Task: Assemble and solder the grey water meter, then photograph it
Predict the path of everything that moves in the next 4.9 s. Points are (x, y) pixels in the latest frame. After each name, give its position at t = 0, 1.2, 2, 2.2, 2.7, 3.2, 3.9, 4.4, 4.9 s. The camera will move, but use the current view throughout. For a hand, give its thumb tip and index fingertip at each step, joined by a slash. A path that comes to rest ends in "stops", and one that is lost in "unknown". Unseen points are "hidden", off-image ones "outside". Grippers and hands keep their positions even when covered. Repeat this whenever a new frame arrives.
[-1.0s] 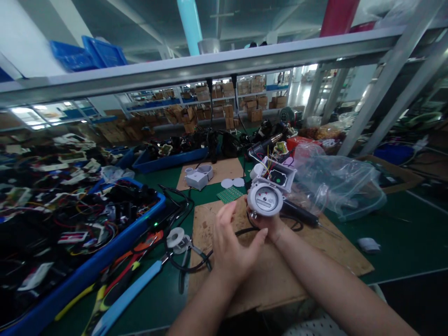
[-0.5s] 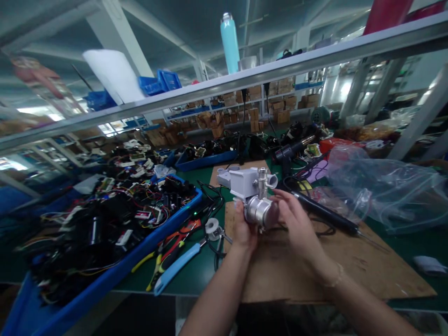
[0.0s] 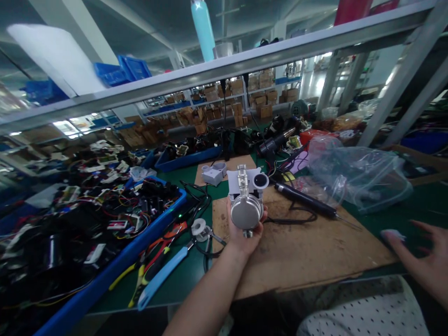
grey water meter with metal base: (246, 199) (263, 209) (255, 208) (250, 207) (288, 221) (315, 248) (314, 247) (314, 249) (310, 245)
small grey plastic cap: (393, 236) (372, 227) (329, 218) (327, 220) (344, 215) hidden hidden hidden (357, 217)
left hand: (235, 199)/(255, 201) (249, 203)/(271, 208) (258, 214)/(269, 212) (258, 215)/(264, 211) (286, 247)/(257, 201) (307, 280)/(280, 217) (304, 279)/(278, 218) (303, 277)/(274, 222) (303, 273)/(272, 216)

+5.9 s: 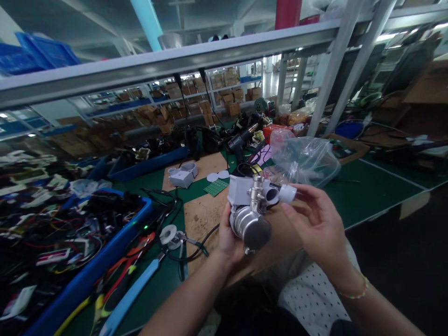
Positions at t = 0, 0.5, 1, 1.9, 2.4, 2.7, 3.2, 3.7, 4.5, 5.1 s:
grey water meter with metal base: (250, 209) (245, 207) (246, 208) (249, 203) (266, 210) (261, 211) stops
small grey plastic cap: (287, 194) (274, 195) (270, 193) (296, 197) (273, 227) (261, 244) (242, 270) (246, 275) (232, 276) (250, 282)
cutting pliers with dark green and grey handles: (185, 245) (185, 245) (185, 245) (185, 245) (185, 245) (185, 245) (185, 245) (169, 284) (184, 296) (222, 314)
left hand: (230, 201)/(252, 203) (227, 202)/(249, 202) (227, 199)/(245, 200) (239, 212)/(233, 196) (272, 234)/(253, 196) (216, 235)/(203, 211) (158, 280)/(156, 266) (144, 309)/(151, 301) (179, 323)/(172, 290) (206, 334)/(203, 299)
right hand: (284, 207)/(293, 187) (274, 206)/(278, 189) (272, 202)/(272, 185) (291, 208)/(300, 190) unknown

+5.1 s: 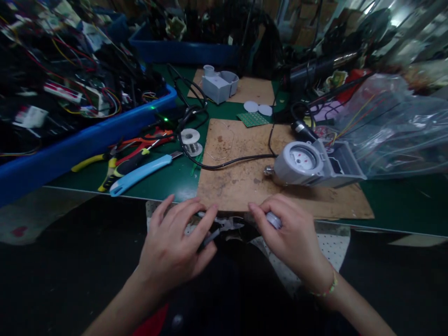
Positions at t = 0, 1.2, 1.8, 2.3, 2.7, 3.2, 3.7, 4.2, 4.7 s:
small grey plastic cap: (273, 220) (273, 205) (271, 202) (265, 202) (266, 205) (268, 208) (268, 216) (268, 219) (270, 221)
cutting pliers with dark green and grey handles: (221, 227) (247, 218) (249, 220) (249, 218) (247, 219) (240, 214) (246, 223) (246, 228) (248, 234)
left hand: (207, 233)/(216, 208) (235, 231)/(240, 204) (235, 235)/(238, 205) (233, 229)/(236, 205) (233, 233)/(234, 210) (225, 223)/(231, 199) (230, 235)/(240, 216) (229, 239)/(240, 219) (230, 241)/(237, 220)
right hand: (254, 208)/(260, 220) (290, 195)/(265, 199) (272, 207)/(268, 194) (269, 211)/(266, 192) (267, 216)/(271, 195) (274, 212)/(267, 194) (280, 203)/(253, 203) (279, 207)/(254, 206) (279, 209)/(256, 212)

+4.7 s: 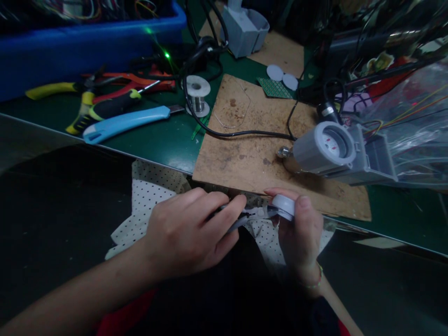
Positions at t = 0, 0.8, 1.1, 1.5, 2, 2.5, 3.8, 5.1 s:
small grey plastic cap: (283, 207) (294, 194) (287, 190) (285, 191) (284, 192) (284, 195) (282, 193) (274, 187)
cutting pliers with dark green and grey handles: (249, 216) (239, 196) (247, 199) (252, 200) (250, 201) (250, 203) (249, 204) (243, 181)
left hand: (231, 221)/(245, 199) (227, 207)/(240, 187) (233, 209)/(244, 182) (237, 210)/(246, 181) (235, 212)/(246, 184) (233, 212)/(244, 186) (234, 214)/(242, 189) (240, 194)/(239, 185)
right hand: (298, 195)/(266, 194) (314, 192)/(287, 176) (303, 195)/(283, 172) (299, 199)/(281, 174) (294, 199)/(281, 176) (294, 201)/(278, 178) (293, 199)/(276, 178) (266, 196)/(276, 172)

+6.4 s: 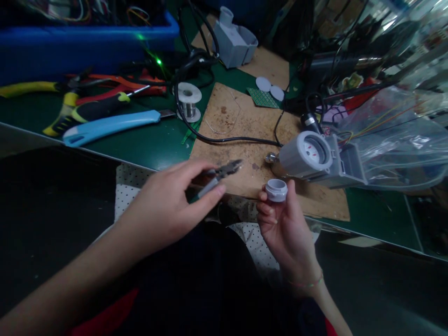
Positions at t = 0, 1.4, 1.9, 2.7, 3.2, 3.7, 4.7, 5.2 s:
grey water meter with metal base: (321, 159) (283, 150) (265, 140) (272, 145) (270, 146) (273, 155) (264, 155) (272, 158)
small grey plastic cap: (276, 190) (355, 195) (350, 132) (341, 135) (334, 137) (332, 151) (336, 155) (343, 158)
cutting pliers with dark green and grey handles: (218, 175) (178, 145) stops
left hand: (226, 189)/(220, 173) (272, 137)/(264, 143) (241, 118)/(261, 148) (255, 142)/(257, 133) (255, 162)/(255, 139) (259, 181)/(253, 146) (252, 184)/(244, 142) (266, 186)/(247, 141)
right hand: (287, 181)/(267, 189) (348, 207)/(362, 187) (336, 157)/(377, 117) (334, 157)/(361, 123) (334, 163)/(347, 136) (325, 169)/(349, 140) (331, 178)/(361, 147) (332, 173)/(361, 149)

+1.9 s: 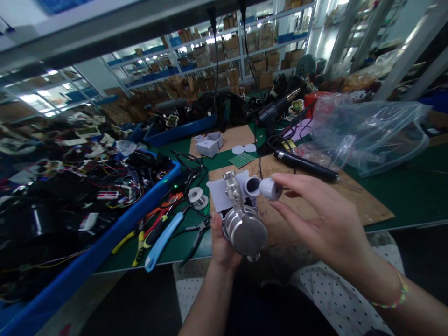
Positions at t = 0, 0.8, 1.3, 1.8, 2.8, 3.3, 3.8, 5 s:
grey water meter with metal base: (237, 211) (243, 212) (245, 210) (252, 213) (246, 215) (251, 215) stops
small grey plastic cap: (270, 189) (268, 191) (271, 189) (279, 193) (282, 196) (286, 196) stops
left hand: (216, 210)/(245, 208) (229, 218)/(237, 201) (238, 228)/(240, 203) (248, 239)/(241, 208) (245, 244)/(236, 207) (252, 242)/(237, 206) stops
right hand: (276, 202)/(274, 178) (277, 202)/(269, 183) (286, 201)/(272, 190) (288, 204)/(279, 187) (295, 209)/(285, 190) (291, 207)/(288, 189) (300, 209)/(288, 200) (296, 211)/(289, 194)

